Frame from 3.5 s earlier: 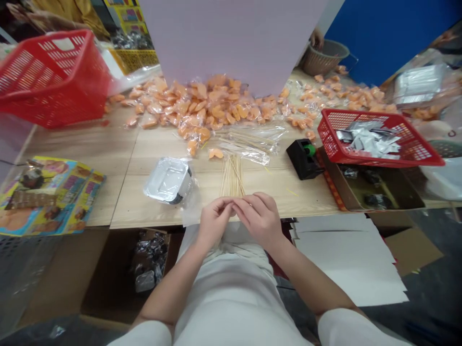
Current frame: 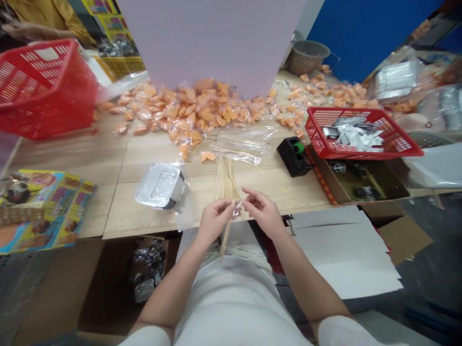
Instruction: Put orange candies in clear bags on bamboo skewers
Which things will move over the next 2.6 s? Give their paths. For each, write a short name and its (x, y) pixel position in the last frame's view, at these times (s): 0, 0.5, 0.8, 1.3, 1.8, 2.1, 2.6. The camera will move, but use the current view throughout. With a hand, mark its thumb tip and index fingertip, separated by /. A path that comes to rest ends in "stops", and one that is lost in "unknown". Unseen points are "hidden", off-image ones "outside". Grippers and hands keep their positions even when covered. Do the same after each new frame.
bamboo skewers in a clear bag: (228, 228) (225, 201) (242, 143) hidden hidden hidden hidden
left hand: (238, 204)/(239, 206) (225, 203)/(219, 194) (204, 208)/(206, 199) (177, 201)/(167, 190) stops
right hand: (248, 200)/(247, 189) (234, 186)/(237, 190) (268, 127)/(268, 132) (221, 186)/(218, 188) (191, 202)/(188, 202) (190, 203)/(188, 197) (196, 197)/(192, 198)

